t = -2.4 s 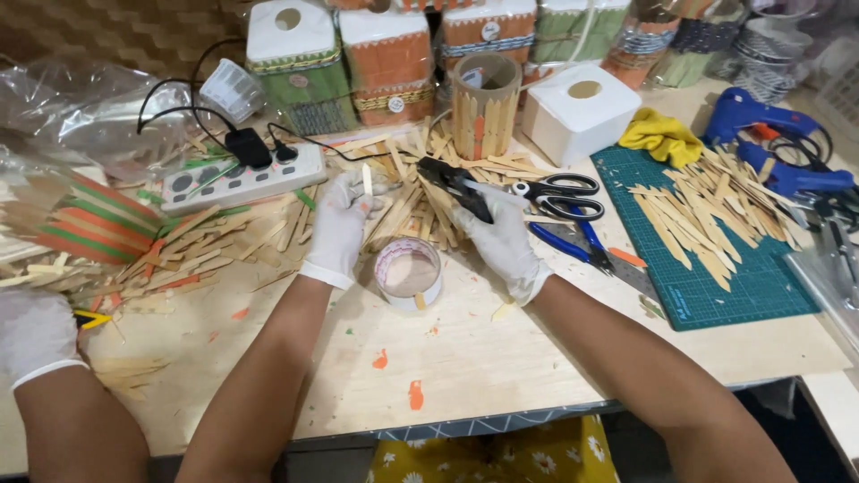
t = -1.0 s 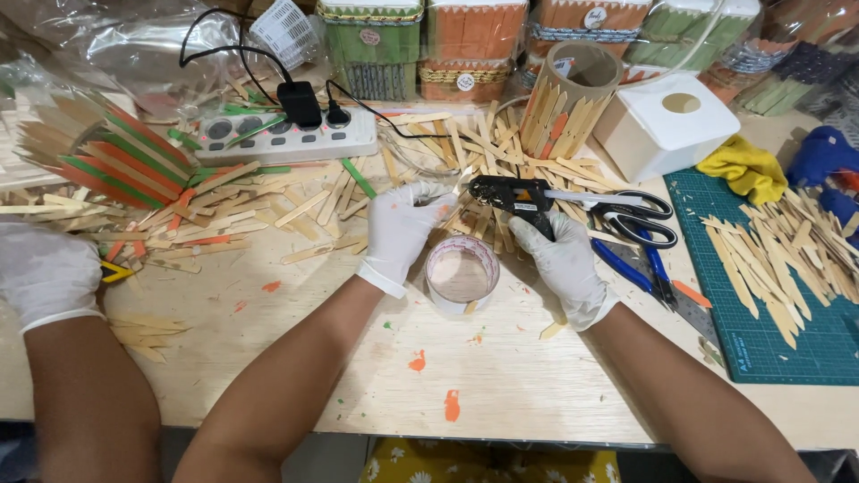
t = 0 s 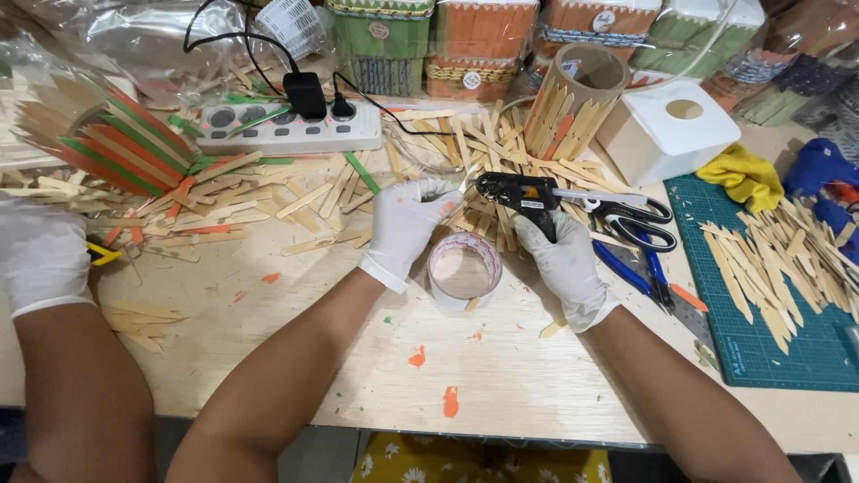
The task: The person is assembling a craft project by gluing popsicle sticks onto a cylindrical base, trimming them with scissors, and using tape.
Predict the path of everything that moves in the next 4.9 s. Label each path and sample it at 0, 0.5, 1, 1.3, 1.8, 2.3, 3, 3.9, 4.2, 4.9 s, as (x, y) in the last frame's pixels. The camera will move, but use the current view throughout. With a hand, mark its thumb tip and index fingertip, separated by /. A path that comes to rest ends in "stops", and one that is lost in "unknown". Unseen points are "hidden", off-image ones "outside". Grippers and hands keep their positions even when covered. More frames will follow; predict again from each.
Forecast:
black hot glue gun: (518, 190) (524, 186) (529, 176) (541, 180) stops
white tape roll ring: (464, 271) (464, 271) (464, 271) (464, 271) (464, 271) (477, 269) (490, 196) (498, 202) stops
short plain pointed popsicle stick: (464, 184) (465, 176) (468, 187) (507, 205) (513, 214) (585, 178) (526, 220) (510, 220) stops
left hand: (462, 202)/(453, 183) (458, 194)/(452, 177) (474, 190)/(467, 178) (499, 223)/(489, 195) (499, 231)/(488, 208) (455, 324)/(468, 289) (496, 236)/(498, 218) (513, 246)/(503, 215) stops
right hand: (505, 219)/(514, 225) (519, 216)/(530, 195) (546, 204)/(548, 173) (511, 221)/(511, 207) (500, 231)/(503, 228) (569, 192)/(571, 198) (526, 233)/(540, 223) (525, 231)/(530, 225) (523, 234)/(532, 223) (518, 236)/(523, 229)

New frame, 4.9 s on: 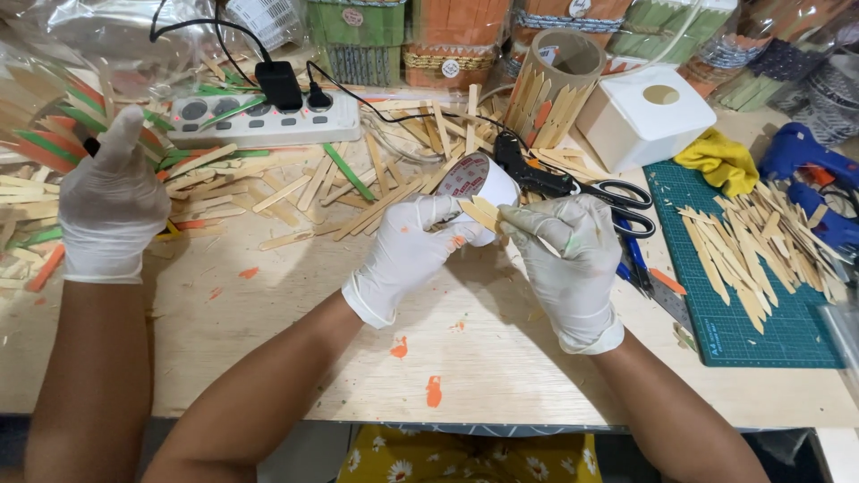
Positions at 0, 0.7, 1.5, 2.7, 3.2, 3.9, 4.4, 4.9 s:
white tape roll ring: (478, 190) (475, 191) (476, 196) (474, 206) (477, 202) (474, 203) (512, 257) (461, 275)
short plain pointed popsicle stick: (486, 208) (483, 209) (489, 208) (484, 217) (485, 221) (490, 229) (529, 297) (480, 307)
short orange pointed popsicle stick: (667, 282) (667, 282) (667, 282) (667, 282) (667, 282) (667, 282) (667, 282) (664, 251)
left hand: (493, 231)/(484, 202) (489, 233)/(481, 207) (485, 237)/(478, 208) (472, 239)/(472, 226) (479, 241)/(474, 234) (475, 241)/(471, 237) (508, 292)/(510, 290) (464, 319)/(469, 301)
right hand: (499, 222)/(503, 215) (497, 224)/(501, 217) (514, 212)/(516, 202) (497, 228)/(498, 215) (490, 228)/(519, 219) (574, 173)/(573, 182) (692, 283)/(689, 273) (674, 269)/(673, 260)

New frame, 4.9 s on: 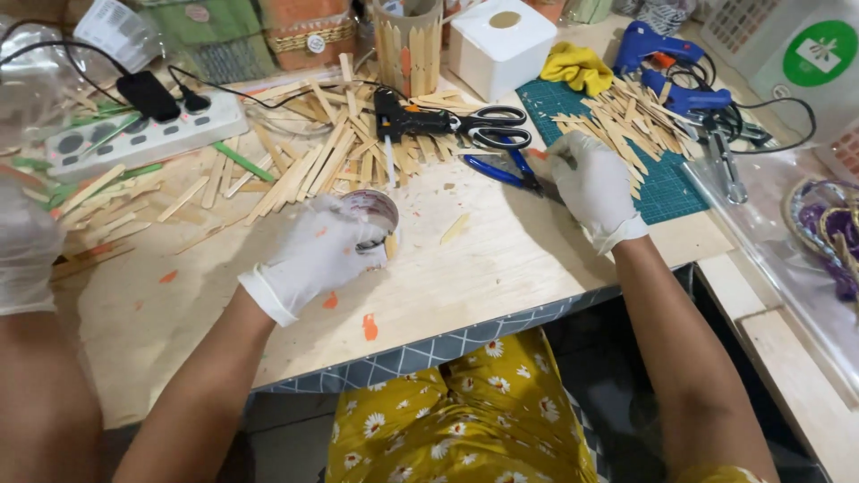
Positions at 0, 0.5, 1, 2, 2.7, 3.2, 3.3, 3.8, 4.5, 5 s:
short orange pointed popsicle stick: (537, 154) (389, 149) (374, 159) (340, 153) (343, 152) (348, 154) stops
left hand: (380, 259)/(381, 243) (360, 146)/(362, 131) (368, 165)/(368, 153) (349, 150)/(342, 142) (348, 151)/(340, 148) (349, 152)/(343, 148) (350, 152)/(343, 149) (352, 155)/(347, 152) stops
right hand: (549, 166)/(547, 159) (405, 153)/(405, 143) (386, 149)/(387, 143) (425, 135)/(413, 99) (387, 141)/(393, 139) (380, 153)/(383, 148) (375, 155)/(379, 150) (391, 159)/(397, 152) (381, 153)/(390, 152) (377, 158)/(385, 153)

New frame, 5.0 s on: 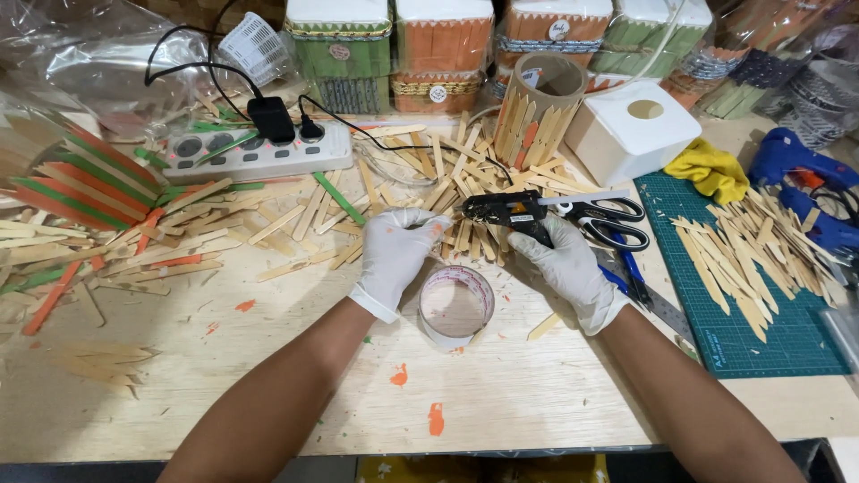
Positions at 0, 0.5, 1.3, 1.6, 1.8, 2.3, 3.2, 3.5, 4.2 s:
black hot glue gun: (507, 209) (507, 211) (507, 211) (506, 212) (514, 205) (522, 192) (532, 196) stops
short orange pointed popsicle stick: (451, 216) (451, 217) (452, 217) (452, 217) (441, 197) (456, 207) (493, 242) (490, 244) (475, 225)
left hand: (454, 224)/(446, 219) (452, 226)/(447, 221) (451, 227)/(447, 221) (452, 225)/(447, 220) (442, 213)/(436, 207) (450, 218)/(445, 226) (491, 252)/(487, 255) (484, 253)/(479, 255) (470, 231)/(463, 239)
right hand: (484, 237)/(491, 230) (478, 238)/(487, 235) (494, 239)/(502, 228) (484, 246)/(499, 234) (511, 233)/(521, 205) (544, 228)/(533, 193) (508, 247)/(509, 238) (504, 254)/(505, 254) (521, 230)/(535, 221)

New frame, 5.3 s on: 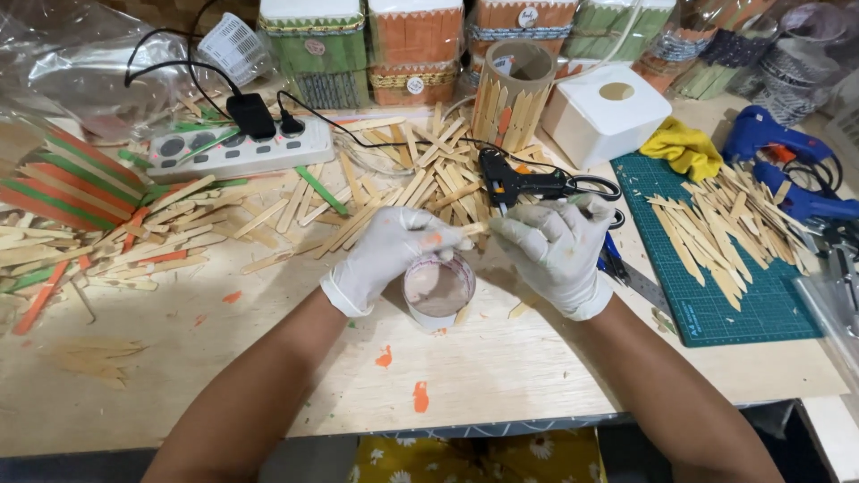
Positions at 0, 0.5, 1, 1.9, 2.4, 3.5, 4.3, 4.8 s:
white tape roll ring: (438, 290) (445, 287) (462, 239) (436, 234) stops
short plain pointed popsicle stick: hidden hidden (475, 266) (448, 241) stops
short orange pointed popsicle stick: (474, 229) (510, 195) (514, 205) (452, 264) (449, 264) stops
left hand: (466, 243)/(462, 243) (464, 343)/(457, 289) (465, 288)/(462, 273) (456, 266)/(442, 257) (462, 273)/(448, 258) (463, 272)/(446, 275) stops
right hand: (496, 227)/(495, 225) (528, 205)/(539, 203) (525, 213)/(534, 210) (458, 262)/(463, 258) (458, 263)/(462, 258) (451, 268)/(462, 265) (466, 246)/(479, 242) (458, 269)/(477, 241)

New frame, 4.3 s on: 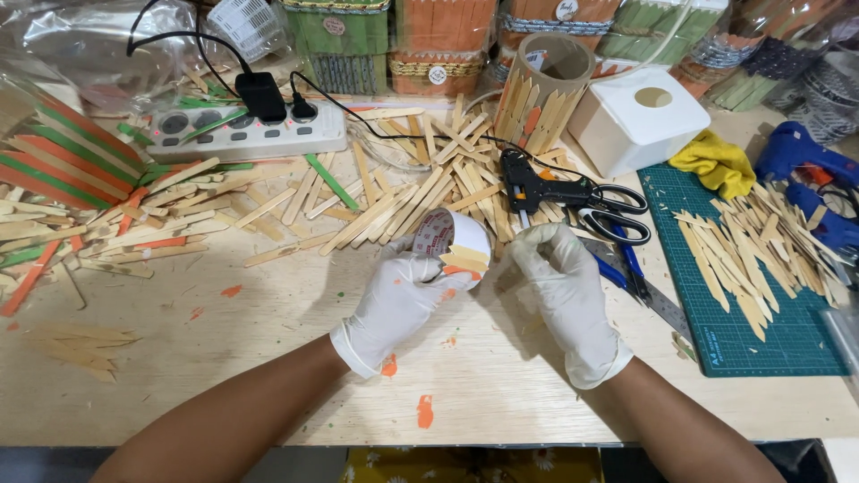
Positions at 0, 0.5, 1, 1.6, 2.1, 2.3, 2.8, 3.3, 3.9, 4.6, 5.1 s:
white tape roll ring: (451, 244) (450, 242) (450, 245) (461, 243) (459, 248) (457, 248) (454, 255) (456, 256) (454, 275) (457, 280) (458, 283)
short plain pointed popsicle stick: (468, 254) (466, 252) (467, 256) (469, 263) (467, 259) (468, 264) (466, 285) (459, 291) (470, 293) stops
short orange pointed popsicle stick: (459, 271) (456, 270) (455, 276) (456, 277) (454, 276) (455, 280) (448, 288) (442, 292) (448, 297) (457, 291) (456, 295)
left hand: (477, 283)/(462, 285) (475, 283)/(463, 279) (470, 287)/(461, 285) (484, 288)/(459, 276) (475, 290)/(448, 294) (481, 289)/(461, 285) (453, 310)/(445, 294) (443, 303)/(435, 291) (449, 319)/(450, 280) (451, 288)/(447, 268) (449, 286)/(447, 277)
right hand: (485, 257)/(499, 253) (474, 280)/(495, 251) (471, 285)/(495, 263) (468, 291)/(503, 277) (462, 295)/(501, 280) (461, 298)/(501, 285) (496, 262)/(503, 256) (475, 283)/(483, 274) (482, 282)/(479, 276) (485, 275)/(482, 269) (479, 281)/(477, 272)

